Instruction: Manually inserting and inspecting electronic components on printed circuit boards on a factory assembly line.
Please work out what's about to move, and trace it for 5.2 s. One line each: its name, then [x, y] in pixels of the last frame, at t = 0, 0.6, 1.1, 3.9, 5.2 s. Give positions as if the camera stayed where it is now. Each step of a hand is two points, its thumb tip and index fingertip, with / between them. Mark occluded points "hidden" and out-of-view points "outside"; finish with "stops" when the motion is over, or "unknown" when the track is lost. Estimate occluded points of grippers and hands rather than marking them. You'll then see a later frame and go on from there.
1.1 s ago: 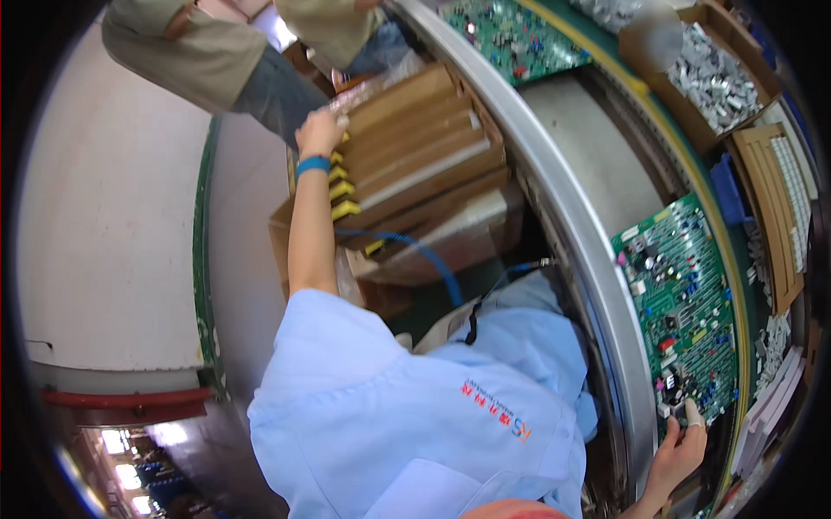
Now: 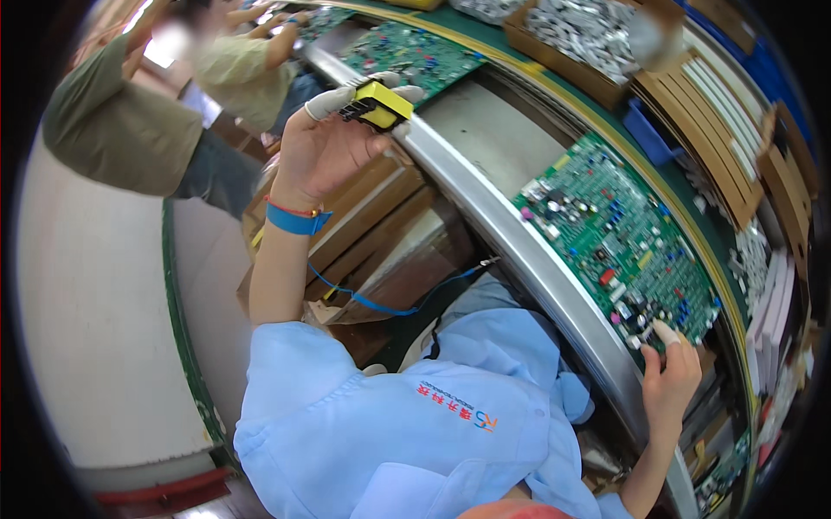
yellow and black transformer: [378, 105] [615, 218] [688, 283] [653, 347] [677, 368]
small aluminum heat sink: [656, 339] [635, 332] [661, 365] stops
left hand: [333, 82]/[395, 73] [627, 258]/[640, 215] [685, 307]/[711, 267] [655, 345]/[693, 322] [284, 208]/[272, 212]
right hand: [648, 350]/[660, 326] [638, 349]/[654, 326] [698, 321]/[717, 274] [755, 301]/[756, 293] [768, 327]/[770, 310]

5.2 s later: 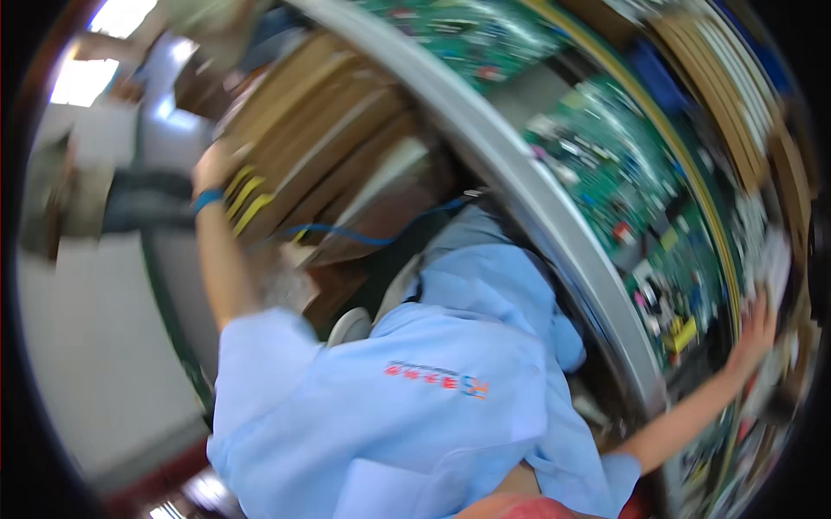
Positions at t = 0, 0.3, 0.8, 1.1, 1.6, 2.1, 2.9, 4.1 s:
yellow and black transformer: [234, 158] [220, 168] [207, 128] [309, 84] [433, 113] [432, 112] [614, 155] hidden
small aluminum heat sink: hidden hidden [747, 221] [640, 181] [593, 176] [582, 177] hidden hidden
left hand: [247, 147]/[234, 154] [229, 158]/[233, 161] [193, 121]/[206, 114] [293, 65]/[318, 55] [418, 101]/[440, 94] [427, 127]/[444, 99] [612, 176]/[649, 101] [584, 190]/[645, 162]
right hand: [762, 301]/[764, 285] [741, 265]/[752, 248] [738, 222]/[745, 207] [653, 192]/[653, 159] [597, 195]/[594, 165] [595, 191]/[593, 163] [711, 217]/[723, 194] [700, 231]/[720, 213]

